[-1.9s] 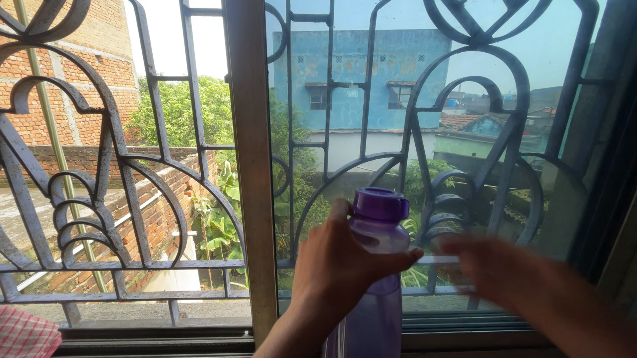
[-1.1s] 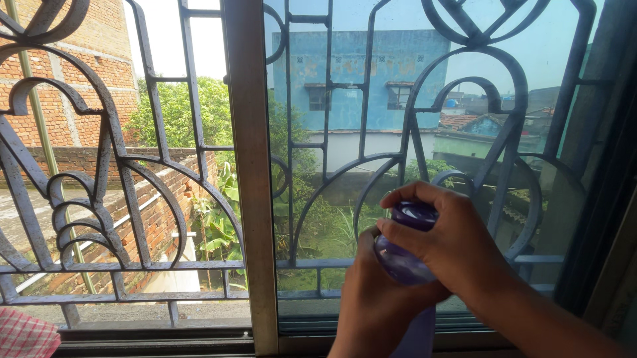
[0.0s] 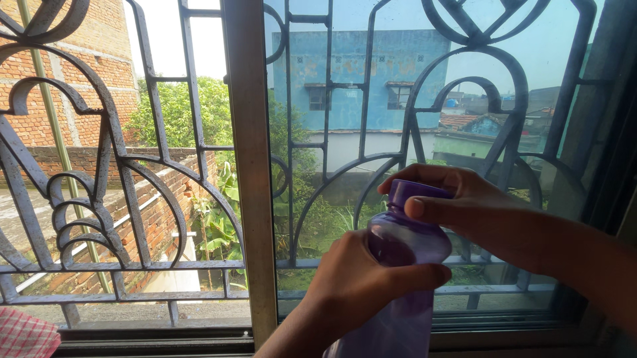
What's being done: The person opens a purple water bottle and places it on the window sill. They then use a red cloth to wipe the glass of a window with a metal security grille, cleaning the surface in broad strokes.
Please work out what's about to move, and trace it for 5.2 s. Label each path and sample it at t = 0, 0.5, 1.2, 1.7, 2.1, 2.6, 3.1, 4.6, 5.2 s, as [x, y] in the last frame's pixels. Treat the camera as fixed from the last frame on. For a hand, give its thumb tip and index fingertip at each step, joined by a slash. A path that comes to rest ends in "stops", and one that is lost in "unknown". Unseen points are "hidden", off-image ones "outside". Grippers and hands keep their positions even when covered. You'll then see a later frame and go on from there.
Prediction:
translucent purple water bottle: [394, 298] [391, 302] [374, 310] [390, 323] [391, 324] [384, 331] [398, 348] [326, 351] outside
purple bottle cap: [418, 196] [408, 196] [392, 196] [415, 207] [423, 212] [437, 222] [459, 233] [434, 306] [434, 326]
left hand: [434, 277]/[419, 273] [429, 275]/[406, 280] [416, 272]/[394, 275] [431, 300]/[398, 300] [434, 307]/[400, 301] [436, 325]/[414, 309] [450, 347]/[437, 321] outside/[332, 333] outside/[343, 351]
right hand: [407, 199]/[391, 195] [455, 180]/[453, 170] [435, 200]/[436, 155] [415, 217]/[405, 183] [421, 203]/[415, 187] [454, 251]/[413, 198] [482, 273]/[480, 224] [436, 314]/[444, 294] [437, 333]/[441, 310]

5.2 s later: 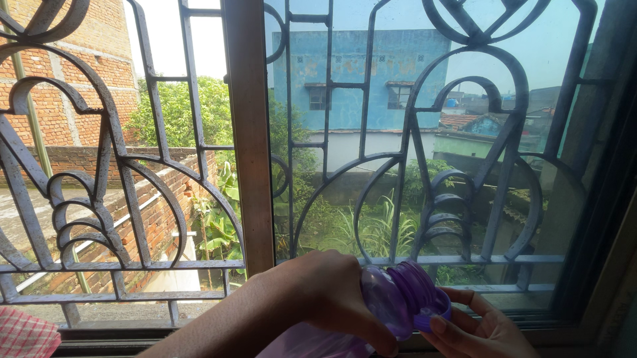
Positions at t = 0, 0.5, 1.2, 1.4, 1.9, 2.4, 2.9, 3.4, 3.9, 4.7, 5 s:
translucent purple water bottle: [343, 333] [344, 330] [344, 327] [344, 327] [348, 330] [348, 323] [287, 324] [292, 318] [315, 322] [370, 320] [361, 300]
purple bottle cap: [434, 312] [436, 316] [436, 314] [435, 314] [436, 320] [437, 314] [400, 346] [486, 169] [501, 305] [541, 269] [503, 139]
left hand: [382, 351]/[348, 328] [389, 350]/[345, 327] [394, 347]/[352, 324] [392, 346]/[350, 323] [399, 352]/[356, 325] [399, 342]/[359, 329] [321, 316]/[307, 316] [330, 305]/[312, 307] [358, 312]/[340, 302] [412, 309]/[377, 313] [405, 269]/[371, 287]
right hand: [437, 318]/[441, 298] [439, 320]/[445, 300] [437, 309]/[440, 292] [437, 308]/[441, 291] [437, 313]/[442, 297] [448, 315]/[450, 301] [426, 323]/[397, 296] [506, 162]/[488, 165] [515, 298]/[483, 282] [549, 241]/[540, 264] [520, 140]/[492, 159]

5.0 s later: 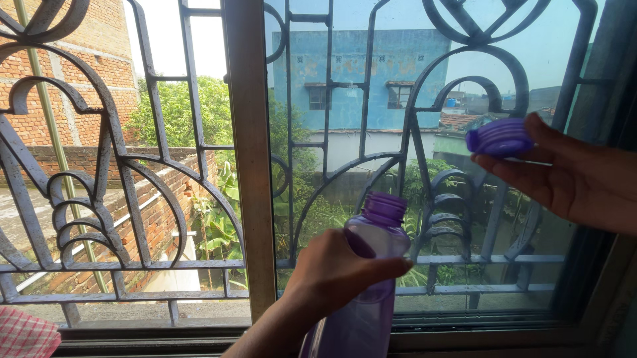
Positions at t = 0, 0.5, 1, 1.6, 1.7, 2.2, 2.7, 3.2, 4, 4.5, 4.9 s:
translucent purple water bottle: [358, 298] [372, 276] [367, 280] [361, 291] [357, 293] [346, 306] [356, 307] [345, 284] [371, 286] [361, 291] [350, 290]
purple bottle cap: [501, 138] [412, 156] [397, 168] [386, 185] [379, 185] [359, 191] [385, 191] [364, 177] [397, 182] [386, 184] [363, 178]
left hand: [402, 268]/[369, 285] [416, 233]/[386, 248] [418, 241]/[390, 248] [404, 256]/[385, 252] [396, 263]/[385, 250] [383, 264]/[371, 250] [400, 274]/[385, 260] [385, 248]/[365, 246] [418, 250]/[397, 241] [404, 253]/[384, 244] [386, 252]/[372, 236]
right hand: [518, 139]/[490, 158] [408, 160]/[403, 145] [395, 175]/[390, 155] [386, 202]/[363, 167] [388, 202]/[354, 165] [342, 199]/[339, 184] [362, 194]/[357, 155] [352, 184]/[343, 159] [395, 189]/[378, 165] [363, 189]/[361, 173] [340, 187]/[332, 167]

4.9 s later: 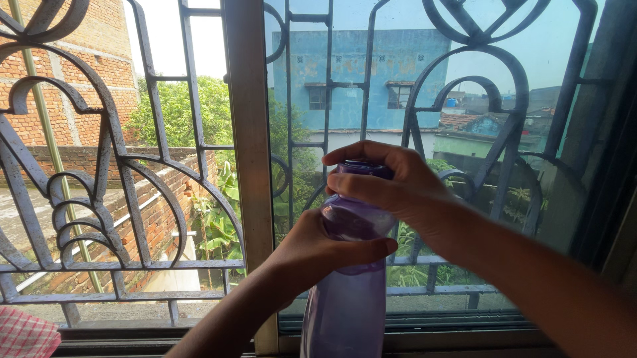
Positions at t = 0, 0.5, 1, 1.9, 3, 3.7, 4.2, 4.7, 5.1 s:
translucent purple water bottle: [348, 286] [250, 317] [163, 327] [131, 294] stops
purple bottle cap: [361, 176] [242, 236] [150, 263] stops
red checked cloth: [25, 335] [25, 335] [25, 335] hidden [503, 225] [464, 183] [434, 236] [410, 202] [448, 202]
left hand: [384, 250]/[370, 234] [282, 280]/[260, 253] [195, 316]/[183, 292] [160, 264]/[138, 278] [327, 199]/[334, 89] [326, 211]/[334, 93] [326, 210]/[334, 92] [333, 204]/[337, 99] [332, 206]/[335, 108]
right hand: [339, 184]/[331, 165] [433, 149]/[433, 143] [457, 174]/[460, 169] [540, 182]/[544, 170] [532, 132]/[580, 108] [441, 153]/[442, 87] [404, 237]/[361, 223] [395, 196]/[366, 154] [425, 185]/[410, 126]

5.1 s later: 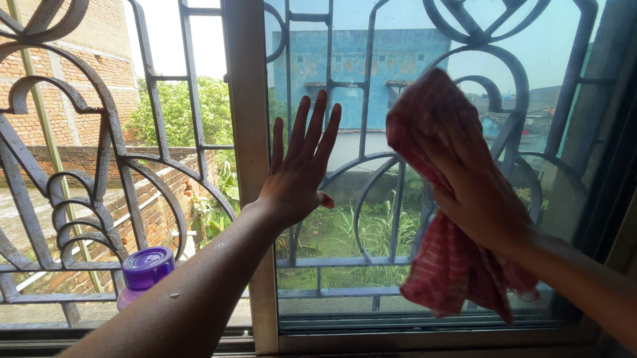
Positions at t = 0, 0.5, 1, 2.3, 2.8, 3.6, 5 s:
red checked cloth: [453, 204] [467, 194] [419, 236] [485, 204] [506, 180] [487, 235] [443, 241]
left hand: [334, 208]/[337, 109] [333, 209]/[336, 109] [334, 209]/[338, 111] [336, 205]/[339, 110] [335, 208]/[339, 112] [336, 208]/[339, 110] [329, 189]/[330, 115]
right hand: [428, 187]/[414, 128] [456, 161]/[472, 94] [415, 221]/[391, 173] [471, 136]/[488, 106] [518, 117]/[540, 80] [479, 196]/[474, 151] [438, 216]/[397, 189]

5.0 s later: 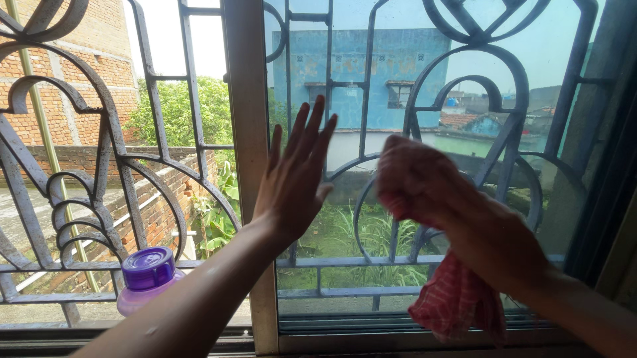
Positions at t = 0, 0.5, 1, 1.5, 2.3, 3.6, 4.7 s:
red checked cloth: [443, 239] [494, 174] [433, 228] [423, 193] [385, 208] [490, 192] [563, 245]
left hand: [329, 187]/[331, 114] [249, 158]/[252, 113] [257, 169]/[255, 117] [254, 168]/[254, 118] [245, 171]/[256, 120] [347, 270]/[373, 185] [353, 272]/[375, 187]
right hand: [438, 214]/[397, 187] [475, 158]/[464, 105] [415, 214]/[371, 199] [404, 175]/[363, 139] [345, 192]/[319, 187] [486, 154]/[480, 107] [564, 183]/[583, 143]

